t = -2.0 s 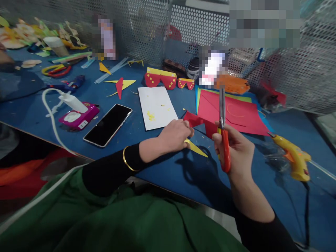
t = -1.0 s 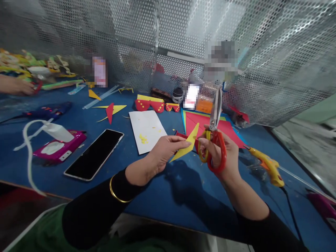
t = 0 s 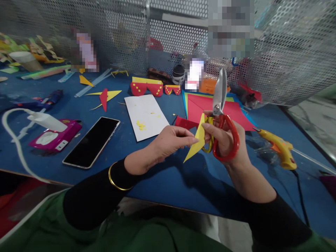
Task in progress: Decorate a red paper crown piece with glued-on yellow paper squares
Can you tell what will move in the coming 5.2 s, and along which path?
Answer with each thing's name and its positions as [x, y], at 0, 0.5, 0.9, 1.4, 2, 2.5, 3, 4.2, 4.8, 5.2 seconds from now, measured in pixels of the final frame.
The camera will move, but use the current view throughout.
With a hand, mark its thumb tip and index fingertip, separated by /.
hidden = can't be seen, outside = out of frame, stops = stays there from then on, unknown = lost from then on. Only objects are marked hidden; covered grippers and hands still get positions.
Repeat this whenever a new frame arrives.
scissors with red and yellow handles: [218, 116] [204, 124] [207, 122] [205, 123] [198, 133] [192, 134] [189, 131] [209, 122] [212, 121] [216, 132]
yellow paper strip piece: [197, 140] [181, 116] [181, 117] [179, 121] [153, 105] [158, 105] [159, 106] [183, 115] [186, 113] [178, 109]
left hand: [202, 138]/[196, 142] [184, 117]/[180, 123] [185, 118]/[180, 124] [194, 123]/[187, 131] [166, 100]/[163, 104] [173, 101]/[173, 103] [174, 102]/[174, 103] [193, 125]/[192, 131] [198, 127]/[191, 130] [192, 120]/[188, 120]
right hand: [203, 122]/[205, 114] [192, 132]/[194, 121] [193, 131]/[194, 121] [193, 131]/[193, 122] [187, 137]/[188, 134] [181, 138]/[187, 142] [178, 132]/[186, 141] [195, 130]/[195, 122] [196, 129]/[198, 119] [214, 140]/[207, 136]

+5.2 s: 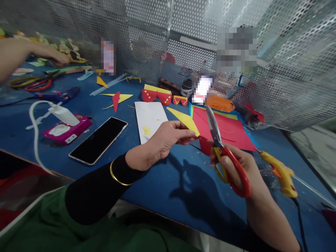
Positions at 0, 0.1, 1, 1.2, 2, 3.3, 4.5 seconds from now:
scissors with red and yellow handles: [219, 148] [217, 153] [213, 158] [213, 159] [214, 160] [215, 159] [212, 158]
left hand: [197, 133]/[193, 132] [195, 131]/[192, 129] [194, 133]/[192, 126] [194, 133]/[192, 127] [192, 134]/[192, 127] [191, 127]/[191, 130] [189, 125]/[192, 129]
right hand: [217, 155]/[209, 150] [215, 167]/[206, 153] [226, 180]/[211, 172] [230, 183]/[211, 172] [218, 179]/[216, 178] [207, 172]/[202, 155] [216, 180]/[199, 156]

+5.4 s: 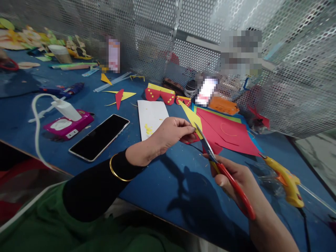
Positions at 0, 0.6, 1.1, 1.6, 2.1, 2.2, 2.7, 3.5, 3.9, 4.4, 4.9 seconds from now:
yellow paper strip piece: [193, 118] [192, 116] [192, 119] [193, 121] [194, 121] [193, 121] [194, 122] [195, 124] stops
right hand: [214, 178]/[202, 160] [207, 177]/[201, 158] [209, 176]/[201, 158] [215, 187]/[200, 163] [211, 177]/[199, 161] [210, 177]/[199, 162] [211, 180]/[199, 161] [215, 187]/[199, 162] [208, 180]/[198, 159] [208, 177]/[199, 159] [213, 185]/[199, 163]

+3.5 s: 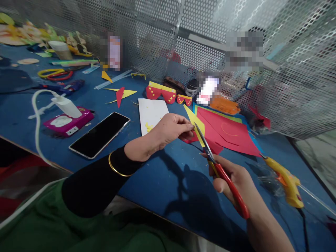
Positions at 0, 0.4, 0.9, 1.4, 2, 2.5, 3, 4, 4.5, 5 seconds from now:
yellow paper strip piece: [196, 123] [196, 124] [197, 122] [197, 124] [198, 125] [199, 125] [198, 126] [198, 129] [198, 130] [200, 132]
right hand: [216, 186]/[200, 161] [209, 178]/[198, 158] [209, 176]/[200, 158] [213, 184]/[199, 162] [208, 178]/[198, 160] [208, 176]/[199, 159] [208, 179]/[199, 159] [202, 174]/[197, 159] [208, 180]/[200, 162] [208, 181]/[198, 159]

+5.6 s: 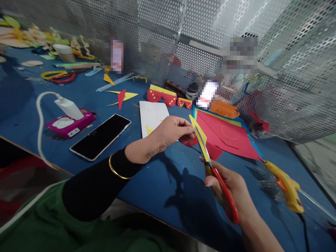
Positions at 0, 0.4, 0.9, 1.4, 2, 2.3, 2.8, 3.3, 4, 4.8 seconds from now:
yellow paper strip piece: [199, 135] [199, 135] [199, 137] [202, 142] [201, 142] [201, 142] [202, 142] [201, 143] [203, 146] [203, 149]
right hand: [202, 177]/[198, 166] [204, 180]/[197, 163] [210, 188]/[197, 161] [208, 180]/[198, 170] [206, 180]/[197, 162] [205, 180]/[197, 162] [203, 178]/[195, 164] [205, 184]/[197, 165] [204, 179]/[196, 165] [206, 188]/[198, 166]

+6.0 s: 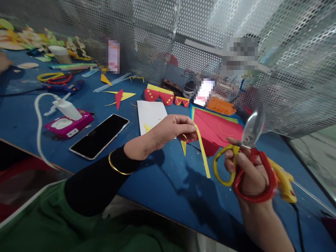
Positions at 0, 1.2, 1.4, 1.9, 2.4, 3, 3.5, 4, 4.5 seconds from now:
scissors with red and yellow handles: [246, 153] [191, 167] stops
yellow paper strip piece: [203, 149] [174, 108] [174, 110] [166, 117] [163, 115] [166, 119] [170, 122] [177, 125] [187, 138]
red paper crown piece: [205, 144] [205, 144] [205, 144] [205, 144] [205, 144] [203, 133] [208, 124] [209, 127] [209, 127]
yellow triangular paper scrap: [184, 146] [184, 146] [184, 146] [178, 136] [182, 111] [181, 114] stops
left hand: [196, 129]/[197, 133] [169, 100]/[168, 108] [169, 103]/[168, 112] [164, 109]/[162, 118] [161, 107]/[159, 117] [164, 112]/[162, 120] [168, 114]/[165, 123] [167, 115]/[168, 121] [183, 137]/[184, 142]
right hand: [233, 150]/[227, 142] [199, 176]/[194, 162] [200, 177]/[195, 165] [185, 147]/[186, 151] [191, 115]/[195, 121] [206, 132]/[202, 135] [205, 123]/[201, 125] [193, 129]/[194, 139] [195, 136]/[195, 142]

